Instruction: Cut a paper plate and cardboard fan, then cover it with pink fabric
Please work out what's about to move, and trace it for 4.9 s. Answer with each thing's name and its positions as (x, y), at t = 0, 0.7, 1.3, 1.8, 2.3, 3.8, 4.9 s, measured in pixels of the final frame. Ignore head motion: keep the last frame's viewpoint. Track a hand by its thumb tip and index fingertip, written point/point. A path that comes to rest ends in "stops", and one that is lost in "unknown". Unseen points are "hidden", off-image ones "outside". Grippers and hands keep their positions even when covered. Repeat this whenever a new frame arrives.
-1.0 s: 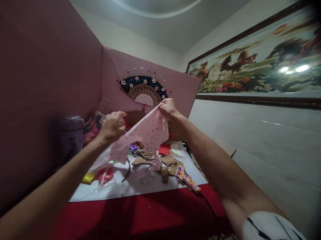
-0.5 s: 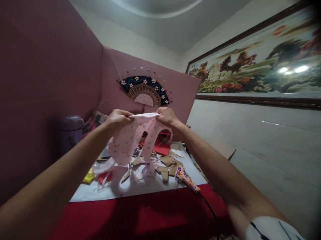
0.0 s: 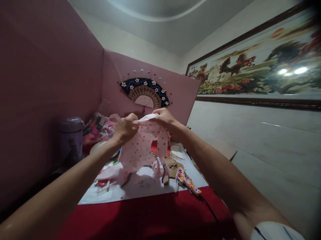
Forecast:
pink polka-dot fabric: (142, 143) (138, 155) (137, 152) (146, 105) (139, 175) (134, 179) (139, 185)
left hand: (137, 126)/(138, 121) (136, 143)/(137, 144) (130, 132)/(132, 130) (134, 93)/(137, 91) (129, 178)/(124, 187) (121, 188)/(122, 182) (124, 206)/(132, 202)
right hand: (151, 117)/(153, 121) (164, 128)/(162, 128) (160, 137)/(154, 143) (168, 85)/(159, 91) (154, 178)/(153, 177) (152, 177)/(152, 177) (168, 180)/(162, 183)

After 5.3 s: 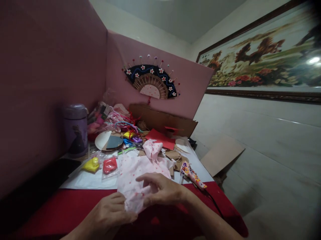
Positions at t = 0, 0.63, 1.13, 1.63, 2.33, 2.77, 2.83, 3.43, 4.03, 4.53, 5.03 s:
pink polka-dot fabric: (140, 173) (145, 174) (141, 170) (147, 141) (148, 164) (150, 167) (150, 167) (150, 171) (151, 167) (152, 166) (152, 165)
left hand: (131, 217)/(138, 223) (127, 196)/(136, 195) (128, 174)/(129, 162) (135, 129)/(136, 122) (133, 175)/(134, 170) (134, 173)/(135, 174) (134, 173)/(135, 174) (127, 183)/(135, 183) (127, 177)/(134, 175) (126, 175)/(131, 172) (131, 162)/(135, 160)
right hand: (142, 200)/(136, 181) (175, 160)/(172, 161) (152, 170)/(153, 168) (157, 128)/(156, 122) (160, 175)/(157, 172) (169, 185)/(160, 183) (170, 188)/(161, 187) (169, 193)/(164, 196) (142, 192)/(136, 189) (148, 182)/(147, 194) (151, 178)/(151, 191)

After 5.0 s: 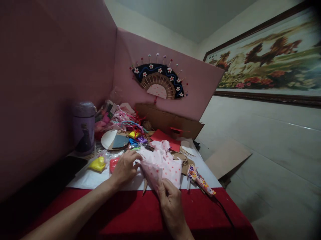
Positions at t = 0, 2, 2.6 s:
pink polka-dot fabric: (160, 167) (153, 170) (156, 169)
left hand: (138, 163)/(142, 161) (137, 162)/(135, 160) (143, 175)/(146, 180)
right hand: (159, 181)/(159, 194) (143, 199)/(144, 201) (146, 195)/(147, 203)

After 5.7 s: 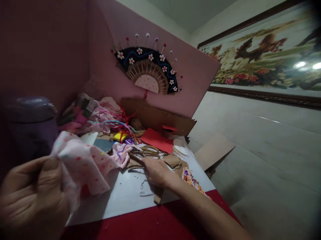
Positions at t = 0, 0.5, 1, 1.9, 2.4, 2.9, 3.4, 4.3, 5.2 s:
pink polka-dot fabric: hidden (94, 168) (101, 168) (121, 163) stops
bunch of brown cardboard scraps: (153, 175) (193, 158) hidden hidden hidden hidden hidden hidden hidden
red paper sheet: (157, 140) (157, 140) (157, 140) (158, 133) (160, 134) (171, 116) (165, 123) stops
right hand: (148, 168)/(143, 164) (195, 161)/(186, 157) unknown

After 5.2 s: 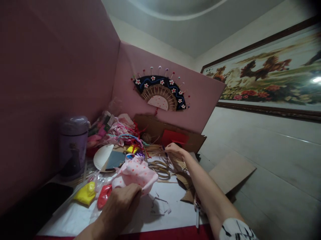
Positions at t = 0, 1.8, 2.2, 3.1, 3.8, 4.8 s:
pink polka-dot fabric: (135, 175) (151, 198) (149, 208) (156, 189) (153, 196) (147, 194)
black pen: (167, 157) (177, 173) (174, 179) (184, 173) (174, 180) (172, 195)
right hand: (163, 150)/(163, 149) (169, 173)/(169, 176) (169, 178)/(168, 179) (178, 170)/(179, 169) (170, 182)/(169, 187) (170, 198)/(166, 203)

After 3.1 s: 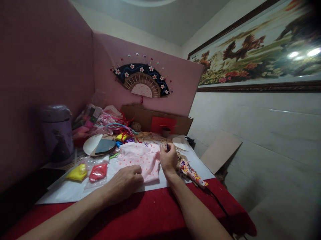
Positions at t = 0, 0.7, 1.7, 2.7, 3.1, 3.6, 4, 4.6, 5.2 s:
pink polka-dot fabric: (140, 161) (138, 167) (132, 166) (131, 167) (130, 170) (131, 174) stops
black pen: (167, 147) (158, 154) (156, 166) (157, 162) (153, 166) (155, 162) (155, 163) (155, 164) (161, 159)
blue-gray faced cardboard fan piece: (105, 145) (105, 145) (105, 145) (105, 145) (105, 145) (105, 145) (107, 144) (105, 139) (124, 138)
left hand: (140, 180)/(139, 187) (137, 170)/(139, 172) unknown
right hand: (161, 145)/(163, 146) (154, 156)/(153, 160) (154, 168)/(151, 173) (154, 165)/(153, 171) (146, 166)/(145, 171) (149, 166)/(148, 169) (150, 164)/(148, 169) (150, 165)/(148, 170) (155, 155)/(153, 159)

